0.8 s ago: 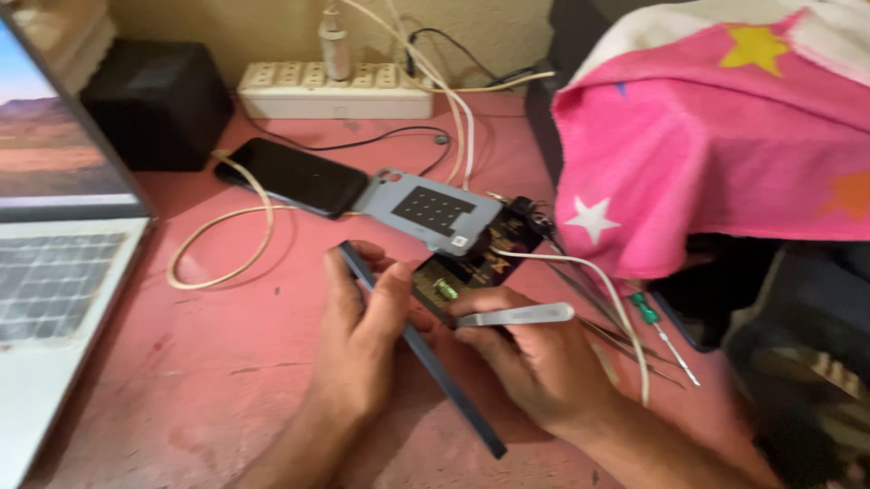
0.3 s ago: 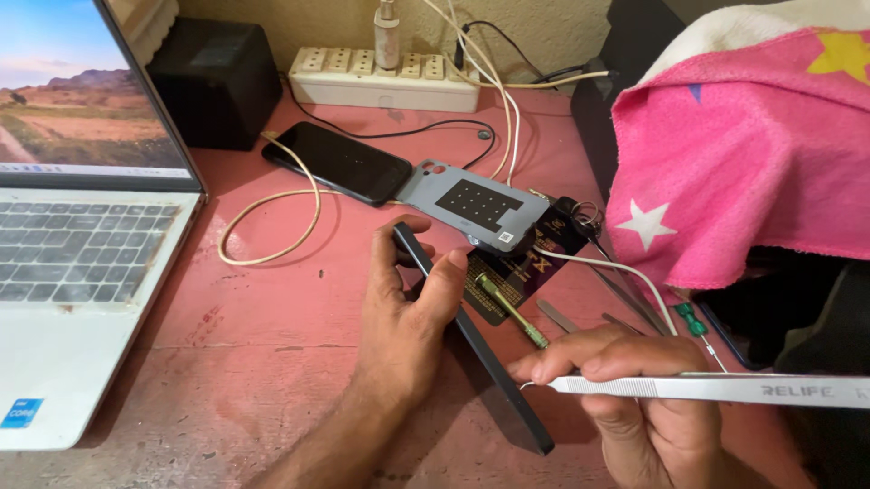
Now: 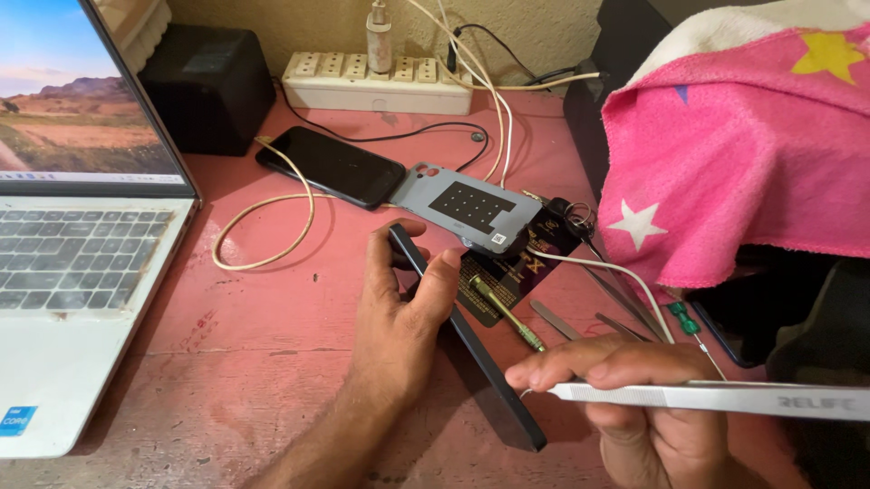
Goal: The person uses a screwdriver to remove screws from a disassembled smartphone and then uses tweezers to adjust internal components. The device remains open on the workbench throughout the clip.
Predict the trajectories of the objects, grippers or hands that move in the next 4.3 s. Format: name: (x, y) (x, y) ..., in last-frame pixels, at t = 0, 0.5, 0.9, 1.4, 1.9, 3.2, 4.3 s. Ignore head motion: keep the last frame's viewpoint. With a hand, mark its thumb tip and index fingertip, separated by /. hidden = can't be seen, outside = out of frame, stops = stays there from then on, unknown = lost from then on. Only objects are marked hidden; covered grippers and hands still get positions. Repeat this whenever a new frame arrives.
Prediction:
silver curved tweezers: (714, 397) (681, 419) (637, 435) (622, 389) (639, 371) (668, 385) (678, 400)
left hand: (448, 260)/(424, 234) (455, 258)/(427, 234) (452, 255)/(430, 248) (454, 253)/(431, 238) (458, 254)/(434, 237) (459, 254)/(438, 247) (456, 252)/(429, 240)
right hand: (603, 415)/(594, 379) (590, 424)/(590, 388) (574, 436)/(569, 394) (581, 404)/(569, 368) (580, 398)/(563, 365) (600, 406)/(579, 381) (668, 404)/(654, 370)

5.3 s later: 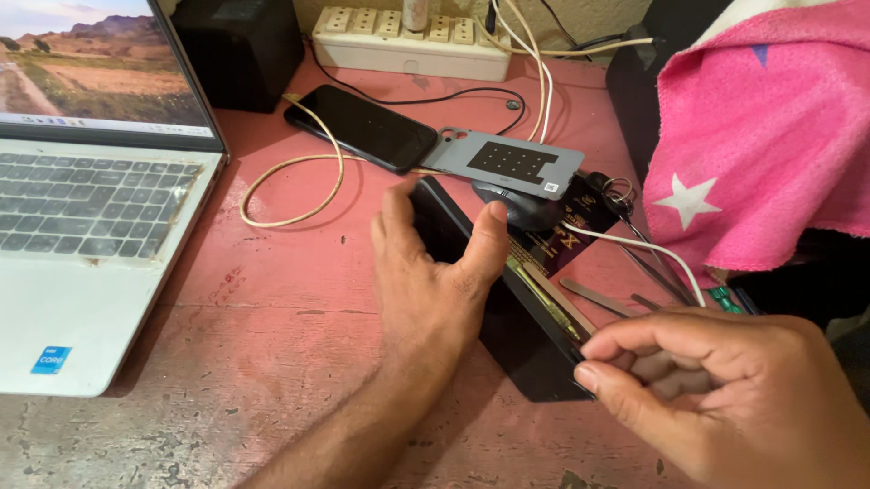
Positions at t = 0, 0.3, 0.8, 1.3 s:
dark smartphone body: (503, 296) (494, 287) (493, 300) (489, 307)
left hand: (504, 214)/(428, 184) (530, 227)/(416, 137) (523, 229)/(442, 164) (513, 237)/(443, 176)
right hand: (600, 375)/(596, 346) (590, 383)/(589, 359) (570, 373)/(570, 362) (578, 372)/(560, 351)

